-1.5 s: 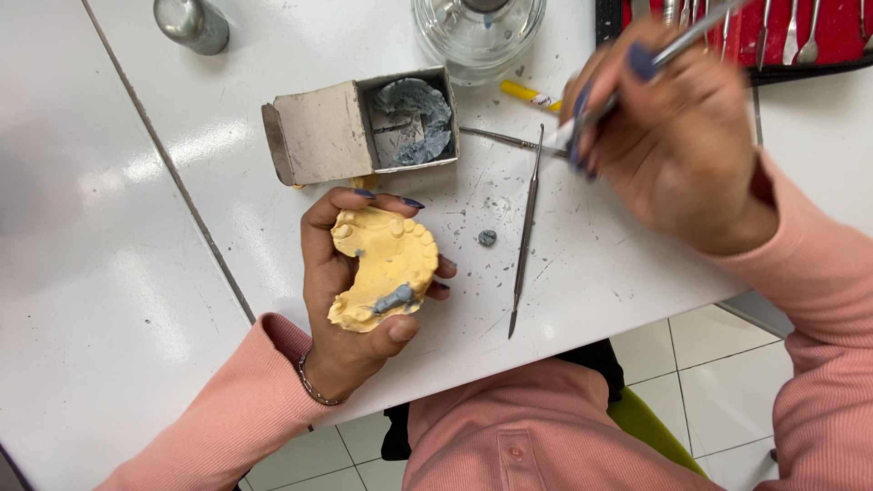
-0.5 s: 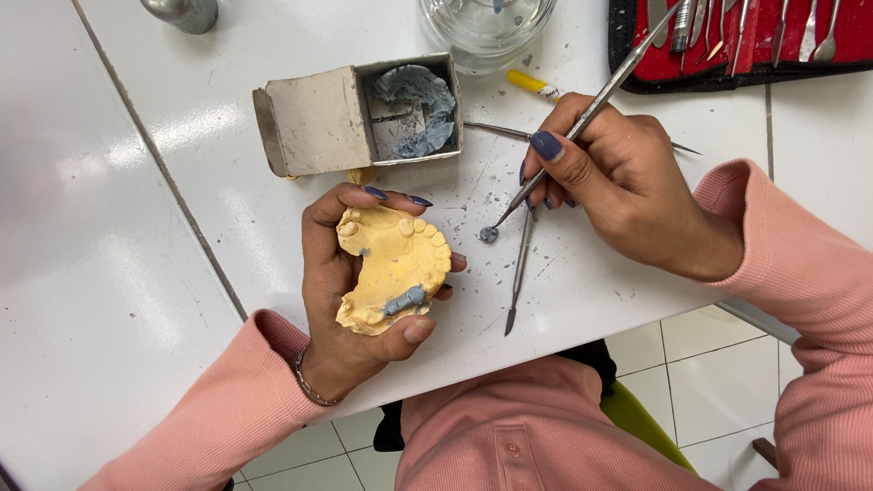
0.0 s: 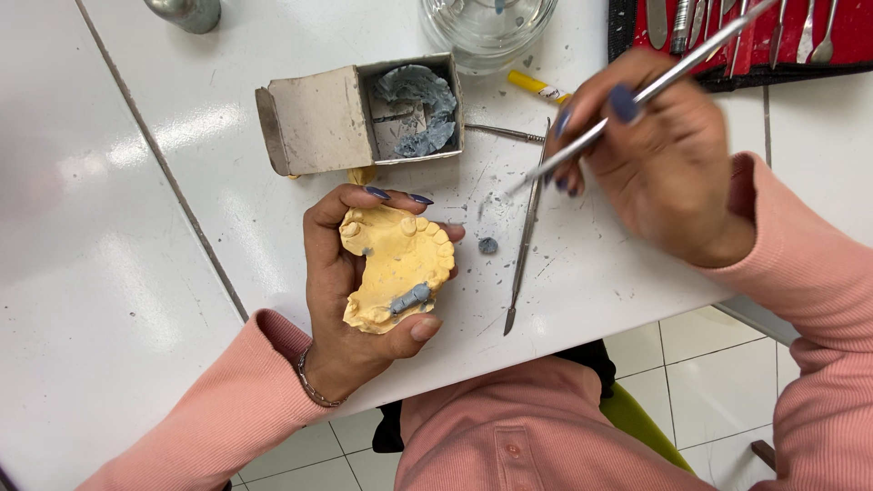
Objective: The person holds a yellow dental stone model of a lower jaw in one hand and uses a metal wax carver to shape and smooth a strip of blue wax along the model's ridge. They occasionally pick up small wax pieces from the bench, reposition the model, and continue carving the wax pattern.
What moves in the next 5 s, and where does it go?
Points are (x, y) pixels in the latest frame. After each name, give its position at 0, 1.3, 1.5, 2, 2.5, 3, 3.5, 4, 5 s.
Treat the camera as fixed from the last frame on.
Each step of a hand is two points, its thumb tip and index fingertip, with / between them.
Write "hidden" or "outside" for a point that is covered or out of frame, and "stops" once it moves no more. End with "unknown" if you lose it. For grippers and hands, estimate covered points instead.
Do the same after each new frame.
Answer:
yellow dental stone model with blue wax: (397, 269) (467, 255) (474, 253) (477, 256) stops
metal wax carver with knurled handle: (644, 95) (693, 234) (690, 223) (690, 232) (690, 244) (695, 256) (696, 265) (695, 260) (700, 266)
left hand: (436, 321)/(377, 204) (508, 323)/(470, 182) (514, 319)/(476, 180) (520, 323)/(471, 185) (516, 323)/(466, 194) stops
right hand: (631, 113)/(589, 122) (638, 254)/(635, 241) (656, 236)/(633, 232) (653, 254)/(636, 248) (645, 261)/(638, 257) (643, 272)/(632, 269) (642, 275)/(640, 277) (643, 269)/(635, 272) (639, 279)/(636, 280)

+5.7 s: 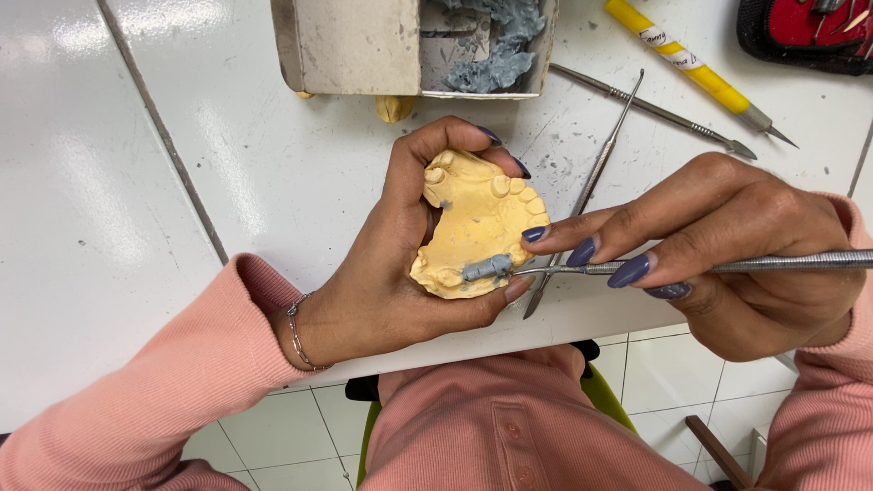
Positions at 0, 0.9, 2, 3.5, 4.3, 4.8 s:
yellow dental stone model with blue wax: (480, 226) (478, 220) (460, 221) (434, 241) (430, 247) (450, 259)
metal wax carver with knurled handle: (718, 266) (752, 202) hidden (639, 102) hidden hidden
left hand: (517, 296)/(477, 152) (513, 294)/(479, 150) (489, 287)/(471, 135) (475, 294)/(426, 158) (472, 298)/(425, 178) (482, 327)/(453, 195)
right hand: (661, 264)/(659, 266) (739, 215)/(709, 195) (771, 28)/(739, 34) (571, 153)/(560, 163) (797, 47)/(732, 57) (785, 53)/(742, 51)

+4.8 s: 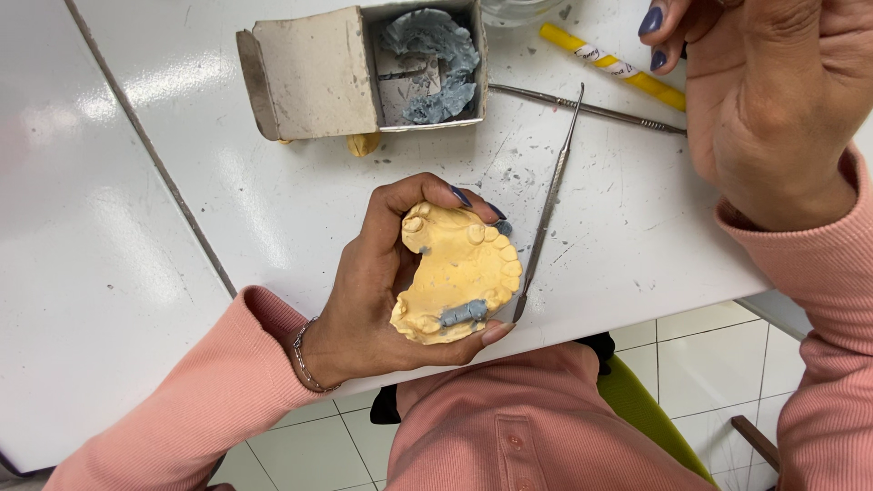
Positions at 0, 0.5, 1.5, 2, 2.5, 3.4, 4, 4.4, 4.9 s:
yellow dental stone model with blue wax: (456, 273) (475, 252) (473, 250) (472, 250) (472, 251) (473, 254) (467, 276) (471, 276) (470, 269)
metal wax carver with knurled handle: hidden (727, 186) (701, 241) (699, 249) (698, 250) (702, 252) hidden hidden hidden
left hand: (494, 337)/(452, 210) (519, 320)/(470, 193) (524, 309)/(462, 189) (526, 311)/(461, 189) (527, 312)/(462, 190) (524, 315)/(463, 193) (506, 346)/(464, 214) (505, 342)/(467, 217) (507, 334)/(465, 210)
right hand: (761, 39)/(719, 42) (712, 194)/(673, 167) (674, 263)/(617, 260) (660, 264)/(615, 261) (661, 263)/(616, 260) (679, 271)/(625, 268) (772, 42)/(736, 48) (760, 16)/(725, 29) (745, 10)/(716, 28)

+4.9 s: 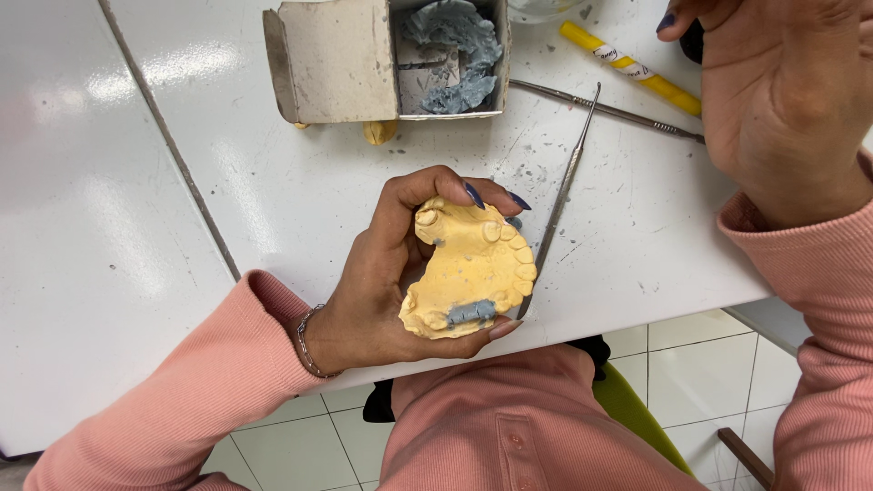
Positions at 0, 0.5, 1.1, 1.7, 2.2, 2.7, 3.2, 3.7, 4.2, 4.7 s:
yellow dental stone model with blue wax: (469, 269) (454, 265) (433, 269) (438, 260) (453, 252) (470, 243) (475, 248) (476, 251) (474, 250) (473, 242)
metal wax carver with knurled handle: hidden (734, 17) (623, 94) (772, 20) (734, 110) (689, 217) (702, 248) (706, 265) stops
left hand: (503, 336)/(467, 210) (491, 326)/(445, 208) (477, 330)/(422, 206) (482, 314)/(425, 197) (494, 313)/(447, 192) (511, 305)/(467, 185) (519, 312)/(469, 192) (521, 313)/(468, 193) (517, 313)/(468, 193) (520, 303)/(463, 186)
right hand: (749, 26)/(719, 43) (745, 30)/(706, 51) (558, 151)/(554, 165) (747, 56)/(707, 68) (774, 27)/(744, 35) (694, 236)/(655, 208) (712, 256)/(680, 228) (681, 273)/(690, 245) (669, 274)/(689, 253) (659, 258)/(682, 249)

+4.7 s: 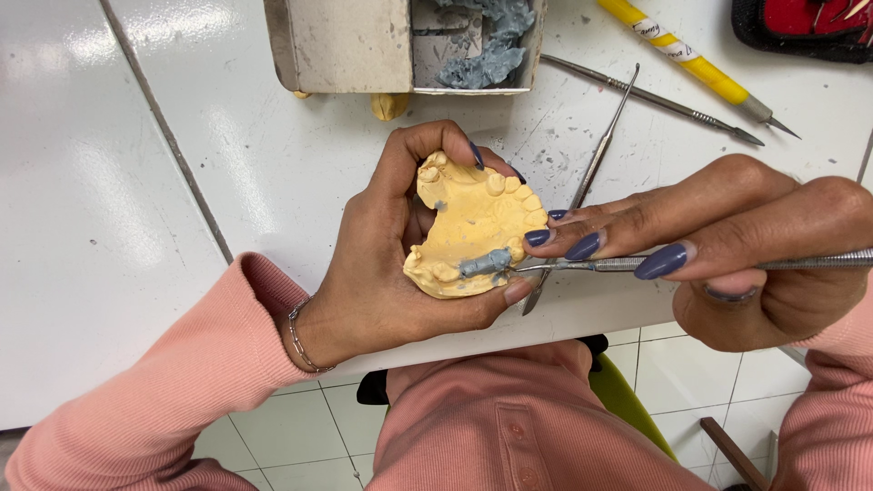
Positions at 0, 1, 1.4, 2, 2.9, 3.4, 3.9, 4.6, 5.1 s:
metal wax carver with knurled handle: (719, 263) (722, 272) (722, 269) (721, 268) (721, 233) (718, 241) stops
right hand: (666, 253)/(694, 246) (667, 262)/(683, 261) (675, 251)/(691, 252) (676, 254)/(691, 253) (746, 251)/(705, 215) (728, 264)/(702, 213) (721, 259)/(698, 216) (723, 259)/(697, 207) (727, 254)/(698, 206)

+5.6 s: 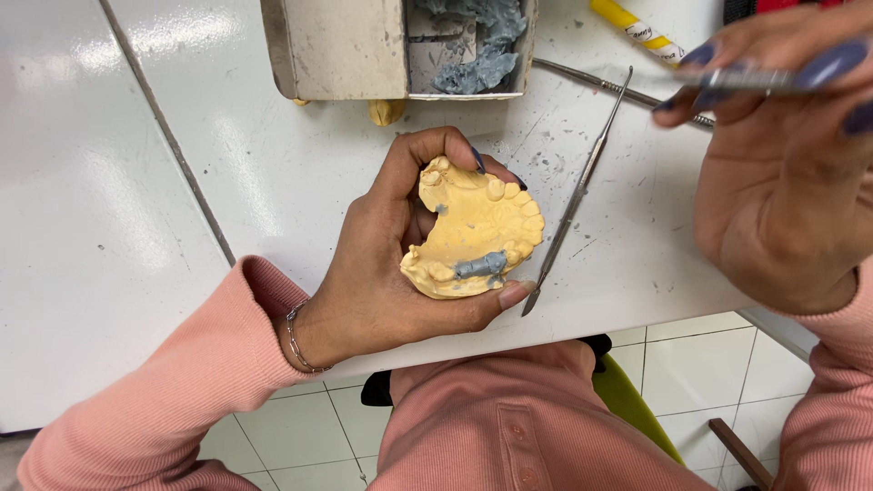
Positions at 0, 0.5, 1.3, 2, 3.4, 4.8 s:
yellow dental stone model with blue wax: (473, 230) (485, 260) (474, 214) (448, 210) (490, 245) (492, 240)
metal wax carver with knurled handle: (777, 82) hidden hidden hidden hidden outside
left hand: (514, 299)/(471, 175) (518, 313)/(489, 187) (504, 298)/(441, 148) (506, 277)/(418, 169) (453, 316)/(463, 138) (427, 286)/(494, 155)
right hand: (866, 132)/(768, 116) outside/(783, 67) (844, 47)/(762, 62) (825, 46)/(750, 63) (812, 33)/(740, 61) (797, 70)/(748, 51)

